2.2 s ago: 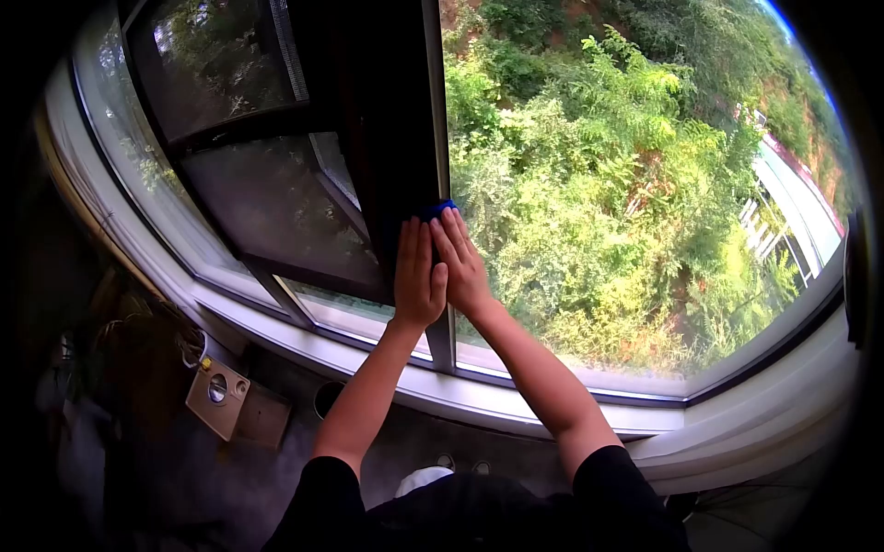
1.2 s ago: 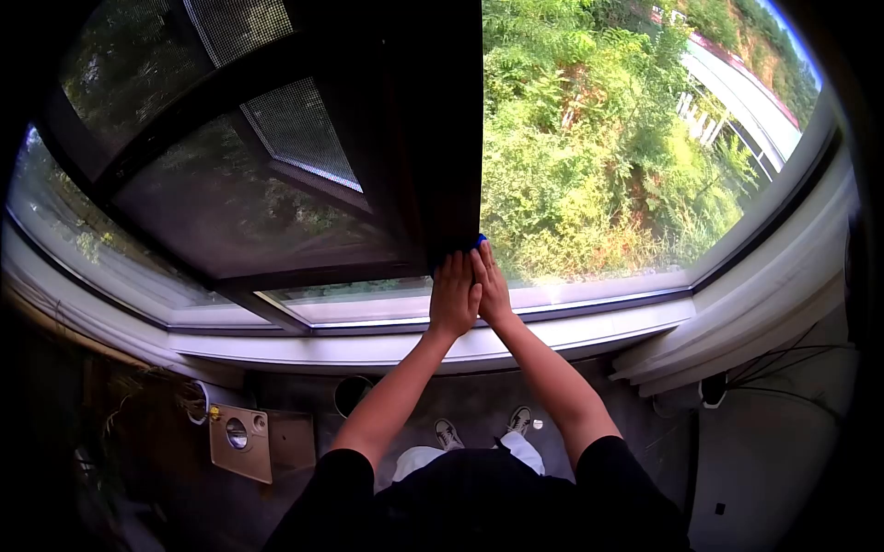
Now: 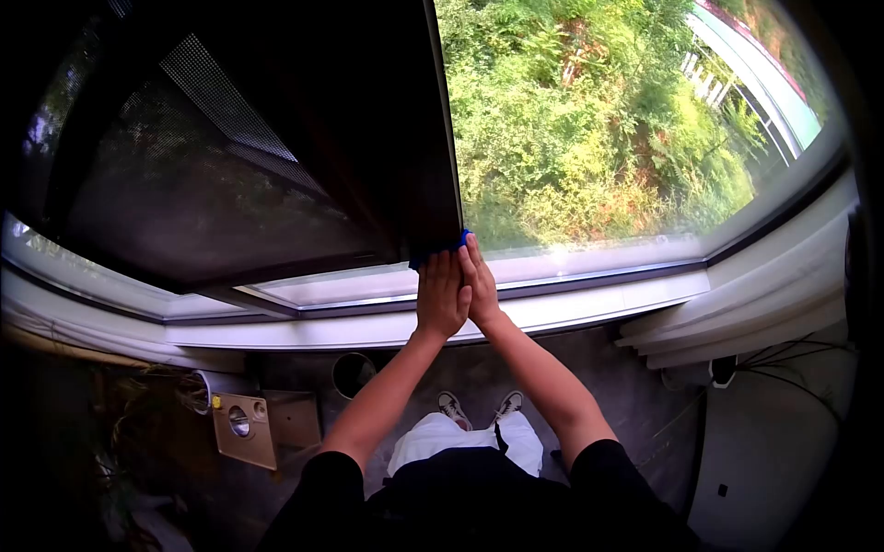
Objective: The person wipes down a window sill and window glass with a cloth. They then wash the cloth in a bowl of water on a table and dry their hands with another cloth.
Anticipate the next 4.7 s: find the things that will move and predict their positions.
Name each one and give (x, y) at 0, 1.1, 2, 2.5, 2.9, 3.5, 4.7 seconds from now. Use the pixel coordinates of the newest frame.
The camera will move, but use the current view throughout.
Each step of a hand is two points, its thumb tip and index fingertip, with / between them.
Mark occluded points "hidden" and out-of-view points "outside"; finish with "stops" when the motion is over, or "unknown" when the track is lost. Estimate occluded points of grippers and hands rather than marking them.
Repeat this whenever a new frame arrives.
blue cloth: (442, 246) (450, 266) (450, 247) (459, 278) (460, 293) (510, 295) (515, 297)
left hand: (469, 288)/(455, 254) (470, 297)/(460, 272) (473, 285)/(461, 250) (473, 307)/(461, 282) (473, 318)/(464, 296) (498, 321)/(498, 302) (505, 314)/(504, 296)
right hand: (455, 272)/(460, 245) (456, 285)/(462, 268) (454, 269)/(465, 248) (465, 295)/(468, 280) (468, 308)/(471, 293) (500, 307)/(501, 293) (514, 309)/(514, 296)

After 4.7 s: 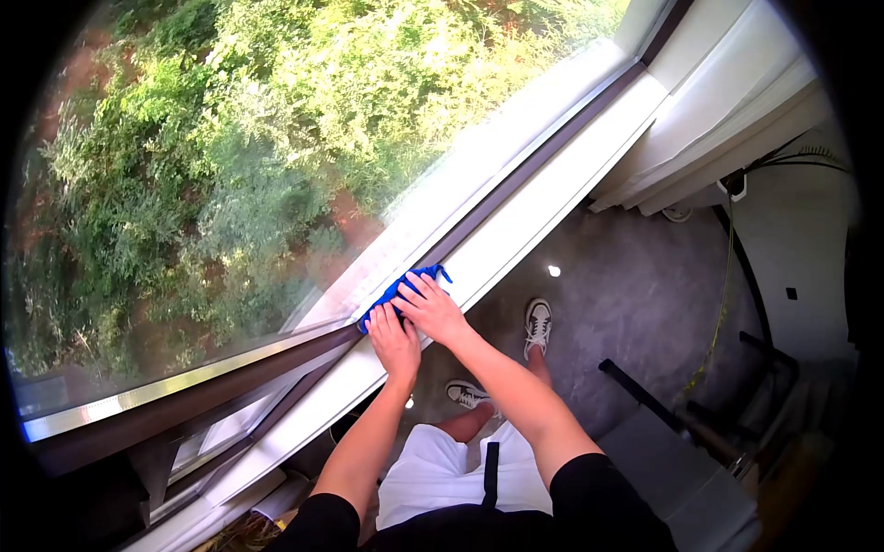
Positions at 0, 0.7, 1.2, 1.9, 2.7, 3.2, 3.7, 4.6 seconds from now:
blue cloth: (402, 294) (445, 254) (478, 222) (526, 176) (542, 160) (561, 142) (580, 124) (608, 104)
left hand: (408, 321)/(387, 303) (456, 290)/(429, 262) (492, 263)/(463, 228) (540, 220)/(512, 183) (559, 204)/(531, 166) (577, 186)/(550, 147) (597, 168)/(571, 130) (623, 143)/(605, 105)
right hand: (409, 313)/(397, 298) (452, 267)/(441, 254) (486, 232)/(479, 221) (535, 186)/(530, 174) (549, 171)/(547, 156) (569, 155)/(566, 140) (590, 135)/(585, 122) (615, 118)/(610, 104)

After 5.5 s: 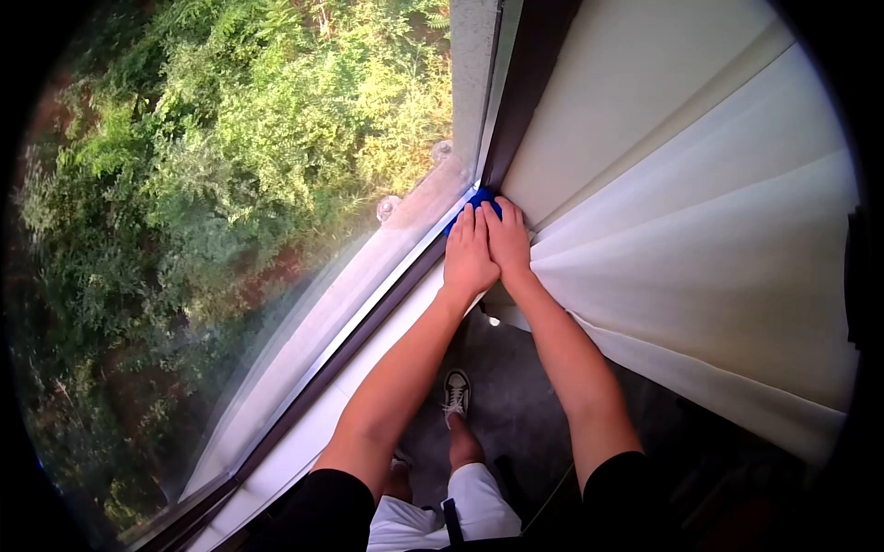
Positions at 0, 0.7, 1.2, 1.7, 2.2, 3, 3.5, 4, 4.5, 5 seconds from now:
blue cloth: (475, 207) (469, 243) (464, 235) hidden hidden (526, 108) (504, 168) (500, 182) (492, 194) (533, 314)
left hand: (490, 250)/(478, 205) (453, 299)/(449, 263) (473, 285)/(435, 251) (680, 58)/outside (682, 44)/outside (545, 194)/(547, 150) (515, 234)/(516, 196) (510, 245)/(509, 208) (492, 238)/(483, 218) (503, 367)/(467, 228)
right hand: (485, 221)/(485, 202) (456, 271)/(456, 249) (472, 252)/(475, 237) unknown

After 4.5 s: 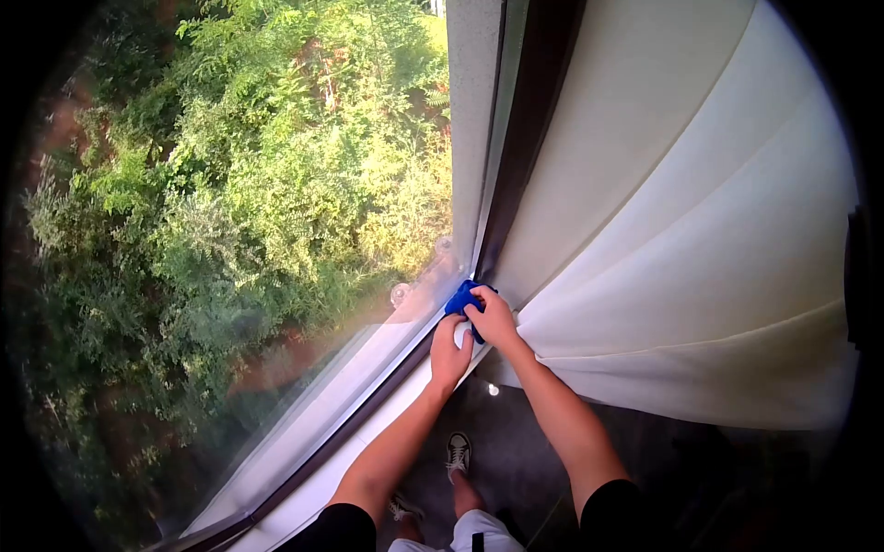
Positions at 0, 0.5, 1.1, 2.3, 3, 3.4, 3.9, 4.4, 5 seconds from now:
blue cloth: (468, 299) (460, 398) (369, 498) (330, 213) (303, 155) (301, 229) (253, 309) hidden hidden
left hand: (468, 334)/(461, 319) (441, 421)/(432, 350) (297, 529)/(272, 499) (293, 311)/(209, 284) (265, 203)/(128, 207) (269, 260)/(147, 289) (227, 329)/(134, 367) unknown
right hand: (468, 307)/(472, 294) (456, 409)/(443, 328) (492, 421)/(492, 388) (400, 143)/(414, 110) (351, 62)/(435, 4) (329, 175)/(402, 88) (276, 252)/(344, 143) unknown

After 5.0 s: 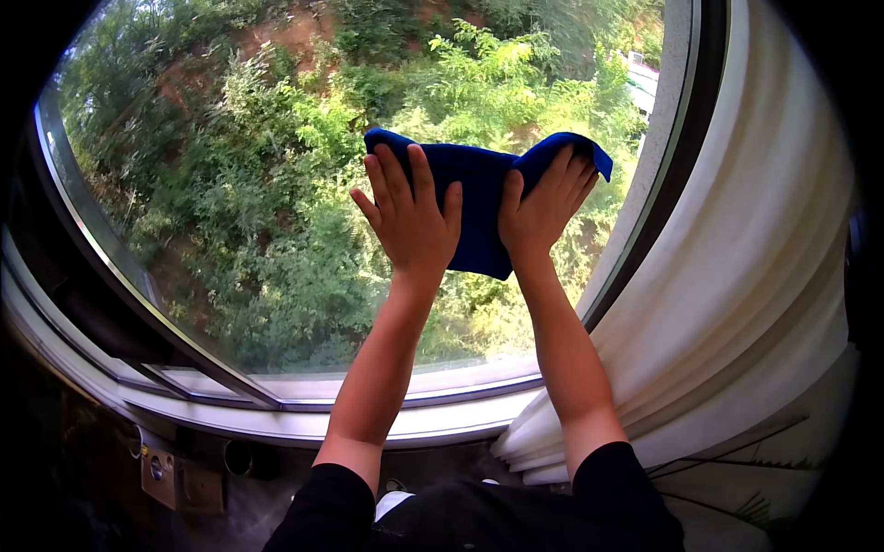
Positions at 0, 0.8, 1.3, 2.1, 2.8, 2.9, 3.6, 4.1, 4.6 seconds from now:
blue cloth: (482, 196) (354, 220) (312, 202) (314, 309) (197, 227) (205, 242) (275, 336) (229, 312) (148, 259)
left hand: (455, 185)/(409, 145) (331, 208)/(280, 182) (293, 192)/(241, 166) (299, 308)/(258, 294) (185, 217)/(152, 198) (196, 234)/(161, 215) (265, 335)/(232, 322) (220, 310)/(187, 296) (146, 254)/(123, 238)
right hand: (508, 169)/(570, 143) (365, 207)/(424, 149) (322, 189)/(376, 127) (331, 309)/(362, 273) (205, 214)/(220, 158) (216, 235)/(231, 184) (285, 340)/(296, 318) (243, 307)/(263, 277) (152, 245)/(155, 201)

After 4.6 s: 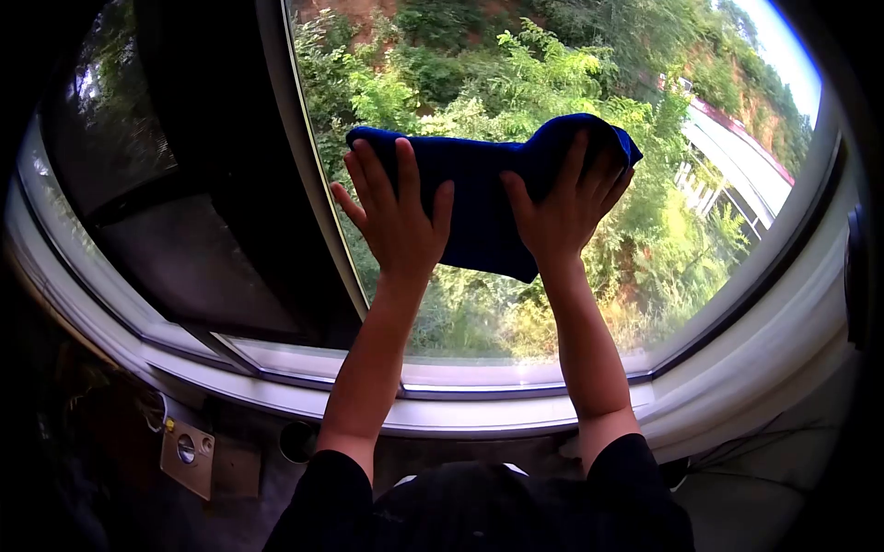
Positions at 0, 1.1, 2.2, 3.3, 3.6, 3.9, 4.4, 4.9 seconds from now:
blue cloth: (483, 193) (448, 307) (462, 310) (499, 384) (578, 404) (629, 449) outside outside
left hand: (449, 182)/(401, 138) (426, 304)/(391, 286) (440, 306)/(402, 289) (490, 371)/(494, 362) (586, 393)/(585, 378) (623, 440)/(629, 429) (593, 542)/outside outside
right hand: (498, 174)/(580, 127) (457, 314)/(485, 285) (469, 308)/(502, 283) (501, 407)/(527, 371) (599, 422)/(568, 409) (639, 457)/(635, 447) outside outside

